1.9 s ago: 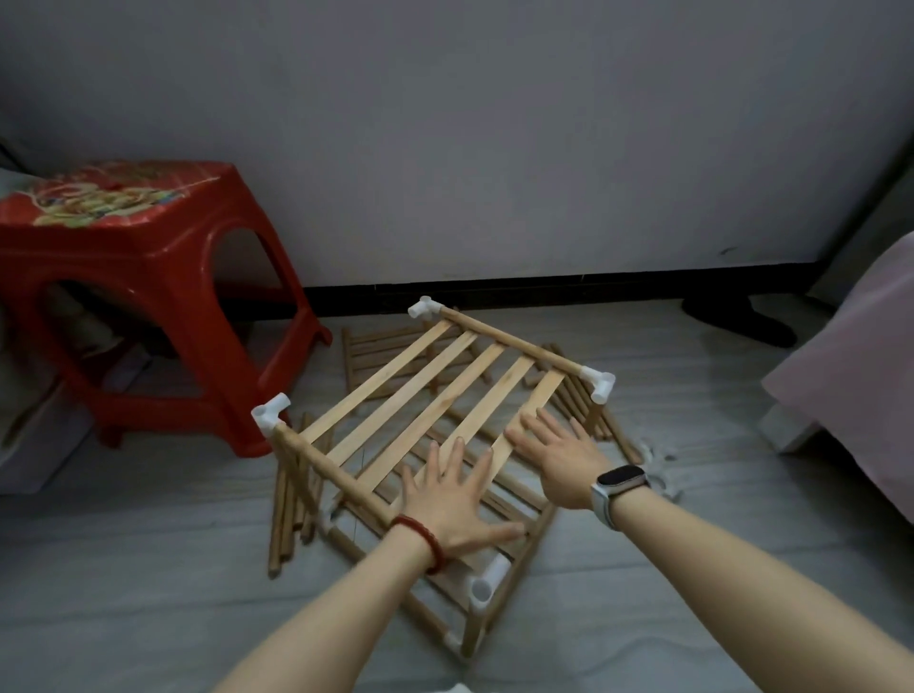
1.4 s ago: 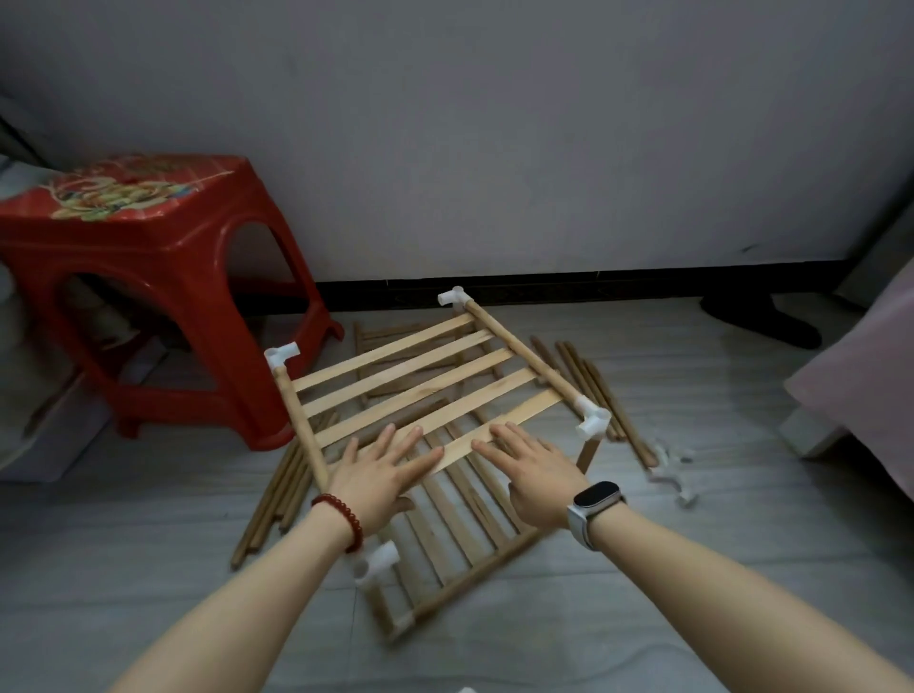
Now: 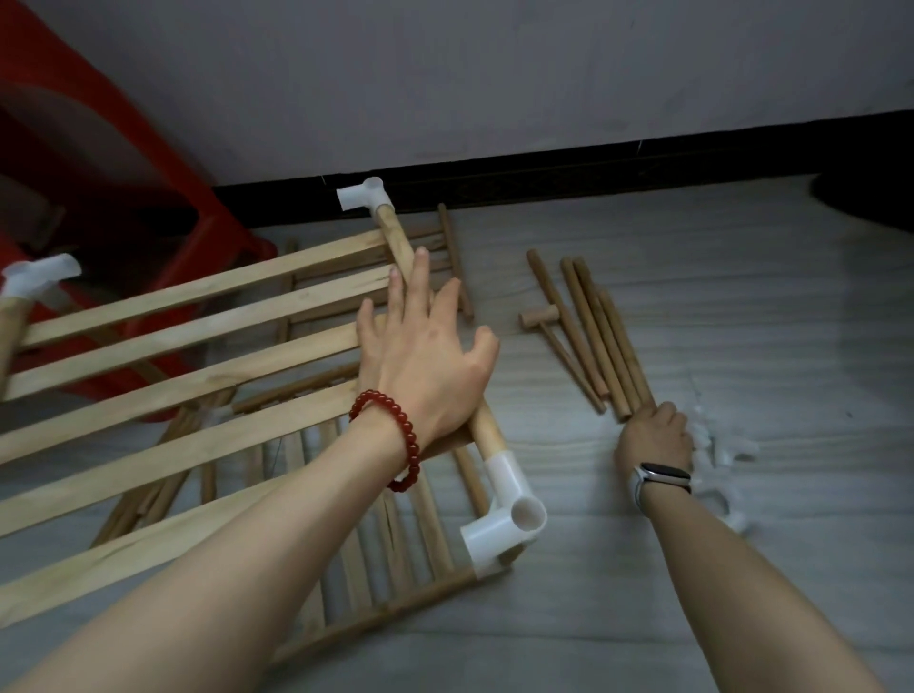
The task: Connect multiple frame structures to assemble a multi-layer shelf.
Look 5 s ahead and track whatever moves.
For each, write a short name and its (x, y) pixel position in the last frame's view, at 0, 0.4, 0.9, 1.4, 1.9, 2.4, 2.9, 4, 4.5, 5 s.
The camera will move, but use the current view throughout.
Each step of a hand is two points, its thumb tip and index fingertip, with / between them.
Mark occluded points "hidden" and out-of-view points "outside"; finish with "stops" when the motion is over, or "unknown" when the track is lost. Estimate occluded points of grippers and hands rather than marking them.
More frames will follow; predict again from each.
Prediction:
slatted wooden shelf frame with white connectors: (250, 407) (236, 404) (191, 441) (113, 535) (135, 519) (138, 526) (152, 508) (169, 459) (149, 488) (163, 485)
round wooden rod: (628, 357) (629, 382) (565, 322) outside outside outside outside (178, 662) (167, 670) (151, 687)
left hand: (485, 319)/(455, 264) (480, 325)/(456, 273) (389, 380)/(389, 321) outside outside outside outside (415, 455)/(474, 395) (437, 648)/(437, 616) outside/(447, 603)
right hand: (650, 431)/(652, 421) (624, 452)/(645, 449) (587, 410)/(582, 399) outside/(30, 675) outside/(145, 683) outside outside (455, 506)/(463, 583) (477, 490)/(476, 573) (487, 525)/(462, 506)

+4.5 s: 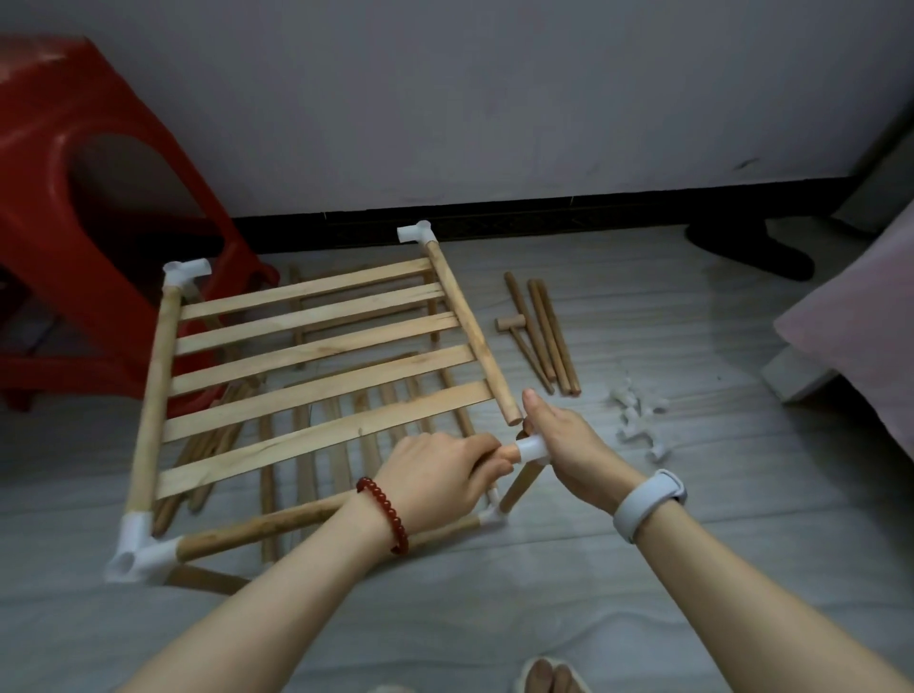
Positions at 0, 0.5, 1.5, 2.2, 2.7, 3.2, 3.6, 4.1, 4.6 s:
slatted wooden shelf frame with white connectors: (326, 393) (323, 397) (288, 418) (291, 420) (296, 421) (294, 416) (308, 401) (271, 427) (234, 425)
round wooden rod: (343, 503) (335, 513) (246, 535) (244, 534) (246, 529) (216, 512) (219, 489) (113, 429) (39, 411)
left hand: (515, 452)/(504, 454) (520, 480)/(508, 448) (446, 583)/(398, 579) (433, 557)/(401, 554) (440, 549)/(396, 540) (403, 556)/(358, 511) (368, 560)/(355, 532) (122, 590)/(155, 536) (373, 393)/(370, 337)
right hand: (519, 386)/(524, 427) (524, 407)/(499, 413) (419, 459)/(423, 492) (417, 476)/(424, 498) (410, 480)/(418, 513) (420, 434)/(419, 467) (393, 444)/(397, 493) (422, 444)/(438, 452) (505, 411)/(496, 394)

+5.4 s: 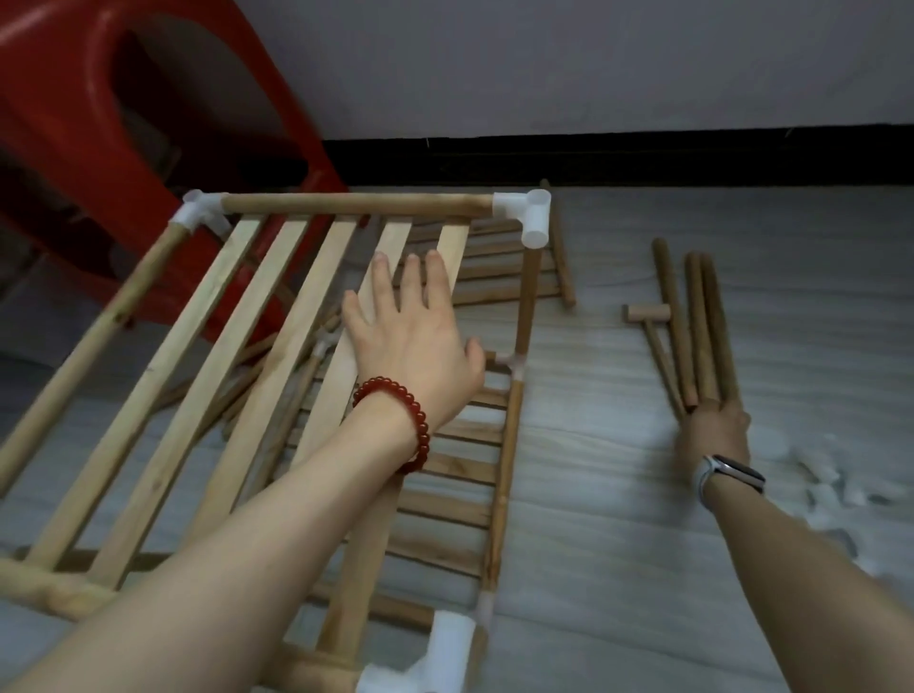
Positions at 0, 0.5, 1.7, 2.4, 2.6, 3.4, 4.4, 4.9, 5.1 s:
slatted wooden shelf frame with white connectors: (293, 414) (286, 416) (305, 416) (305, 396) (277, 402) (284, 375) (284, 372) (290, 390) (278, 387)
round wooden rod: (86, 354) (86, 354) (160, 187) (255, 179) (227, 182) (237, 174) (130, 145) (185, 141) (186, 136)
round wooden rod: (701, 332) (680, 358) (594, 502) (320, 607) (315, 594) (294, 533) (292, 546) (280, 563) (260, 561)
round wooden rod: (721, 332) (772, 352) stops
left hand: (476, 323)/(429, 234) (469, 324)/(427, 237) (428, 490)/(473, 423) (41, 487)/(105, 462) (48, 482)/(83, 495) (13, 498)/(97, 472) (616, 592)/(546, 494) (618, 598)/(557, 554) (499, 444)/(523, 410)
right hand: (697, 430)/(710, 414) (664, 434)/(684, 440) (637, 583)/(620, 584) (173, 597)/(214, 550) (171, 582)/(212, 529) (111, 537)/(162, 544) (529, 403)/(531, 436) (539, 394)/(533, 434) (599, 438)/(556, 473)

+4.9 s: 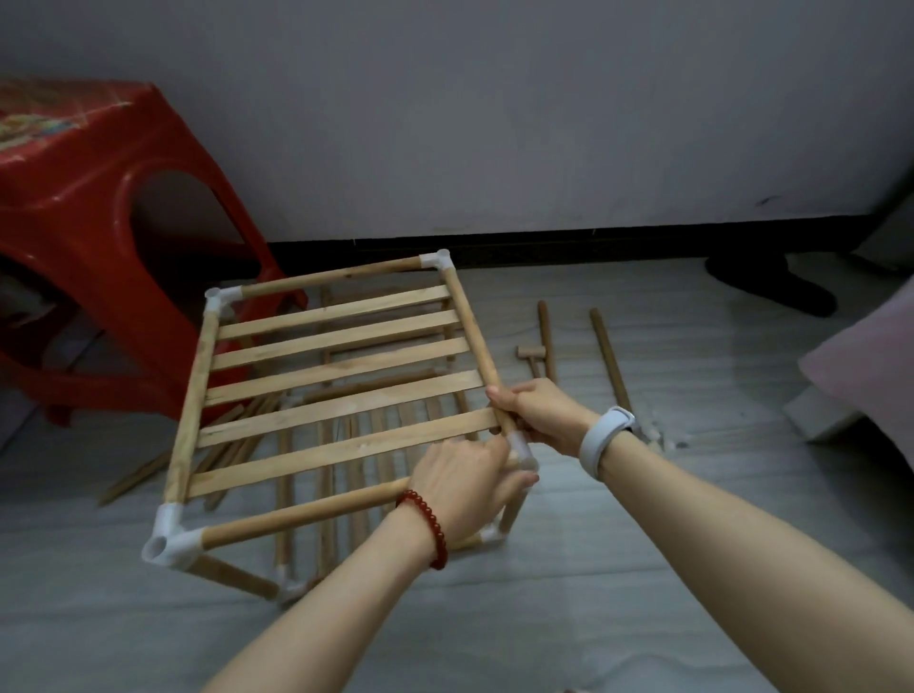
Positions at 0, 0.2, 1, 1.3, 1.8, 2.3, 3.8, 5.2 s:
slatted wooden shelf frame with white connectors: (343, 403) (337, 402) (352, 393) (352, 395) (348, 394) (348, 436) (354, 423) (340, 430)
round wooden rod: (331, 276) (329, 275) (358, 275) (357, 279) (350, 271) (278, 331) (305, 310) (283, 309)
round wooden rod: (357, 500) (345, 501) (363, 491) (359, 494) (359, 492) (462, 511) (461, 516) (444, 507)
left hand: (538, 463)/(508, 462) (472, 405)/(478, 393) (517, 368)/(507, 381) (513, 371)/(501, 389) (516, 364)/(508, 382) (530, 399)/(514, 372) (535, 406)/(515, 390) (521, 398)/(518, 381)
right hand: (484, 386)/(484, 411) (518, 401)/(500, 428) (520, 424)/(489, 437) (520, 425)/(487, 439) (511, 422)/(490, 452) (534, 378)/(519, 399) (537, 436)/(532, 430) (530, 394)/(529, 418)

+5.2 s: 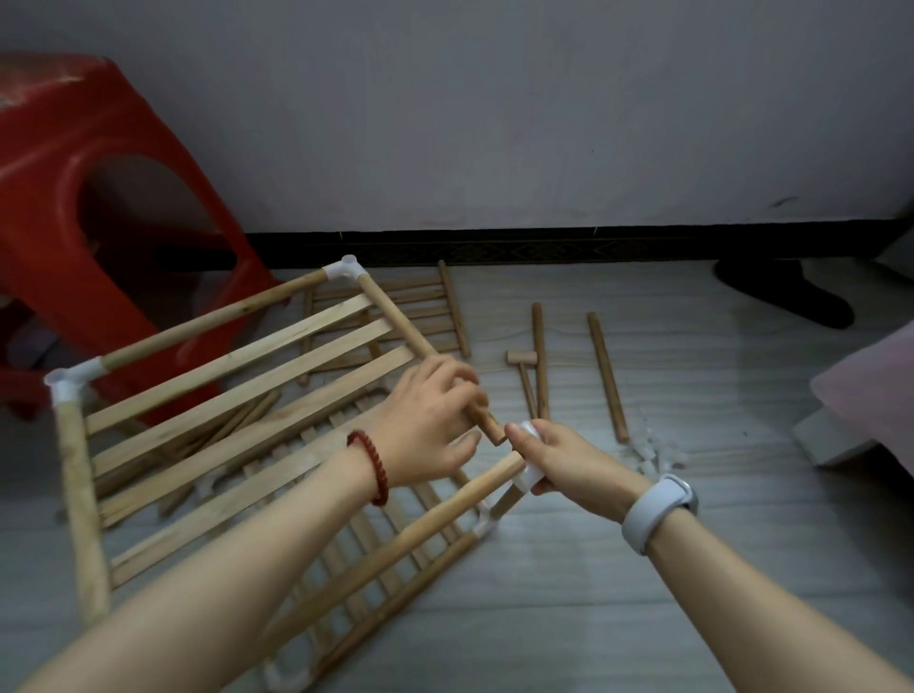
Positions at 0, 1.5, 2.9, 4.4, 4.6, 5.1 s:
slatted wooden shelf frame with white connectors: (278, 457) (304, 412) (364, 382) (377, 383) stops
round wooden rod: (214, 319) (321, 282) (415, 292) (434, 296) stops
round wooden rod: (393, 550) (192, 616) outside (26, 589) stops
left hand: (488, 426)/(488, 404) (405, 637)/(377, 594) outside/(187, 629) outside/(190, 619) (220, 687)/(186, 613) (234, 667)/(194, 604)
right hand: (500, 420)/(498, 447) (439, 564)/(427, 587) (240, 665)/(272, 616) (211, 687)/(272, 626) (215, 672)/(269, 625) (238, 658)/(276, 617)

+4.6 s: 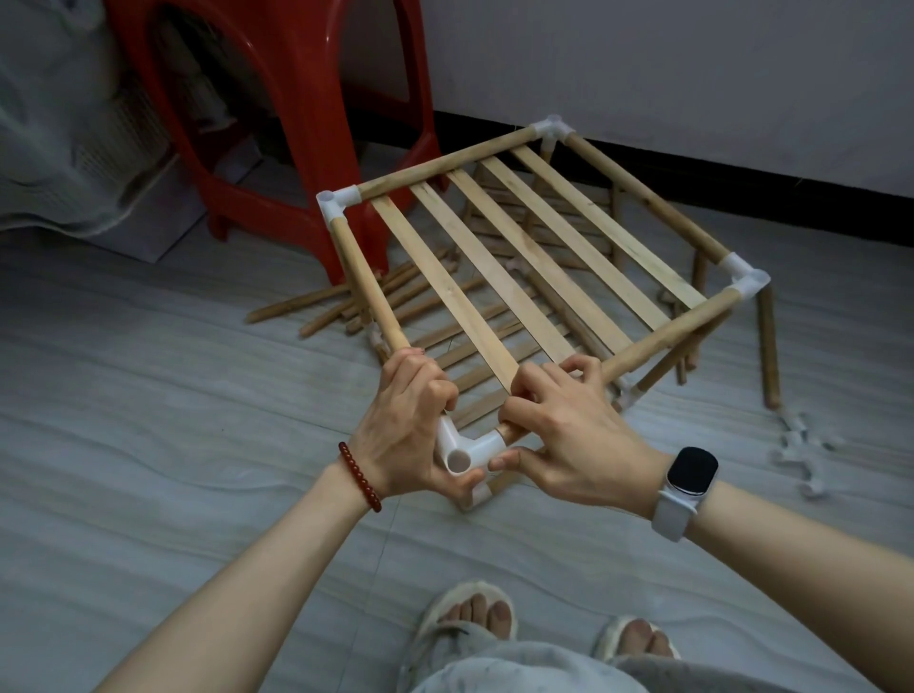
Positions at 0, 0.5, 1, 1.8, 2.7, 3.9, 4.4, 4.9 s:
slatted wooden shelf frame with white connectors: (526, 286) (523, 285) (520, 287) (496, 287) (523, 309) (629, 319) stops
round wooden rod: (647, 199) (643, 197) (641, 197) (572, 166) (522, 170) (618, 169) stops
round wooden rod: (388, 323) (386, 320) (391, 314) (489, 373) (574, 422) (767, 478) hidden hidden
short wooden rod: (303, 300) (303, 300) (303, 300) (303, 300) (303, 300) (303, 300) (303, 300) (320, 318)
left hand: (490, 458)/(450, 399) (499, 448)/(455, 394) (502, 434)/(456, 420) (642, 472)/(620, 434) (392, 336)/(387, 331) (68, 295)/(82, 272) (284, 313)/(274, 289) (341, 336)/(328, 310)
right hand: (483, 447)/(510, 431) (495, 445)/(511, 429) (545, 414)/(517, 385) (683, 378)/(632, 347) (722, 360)/(737, 323) (290, 302)/(294, 320) (355, 322)/(363, 308) (373, 325)/(374, 307)

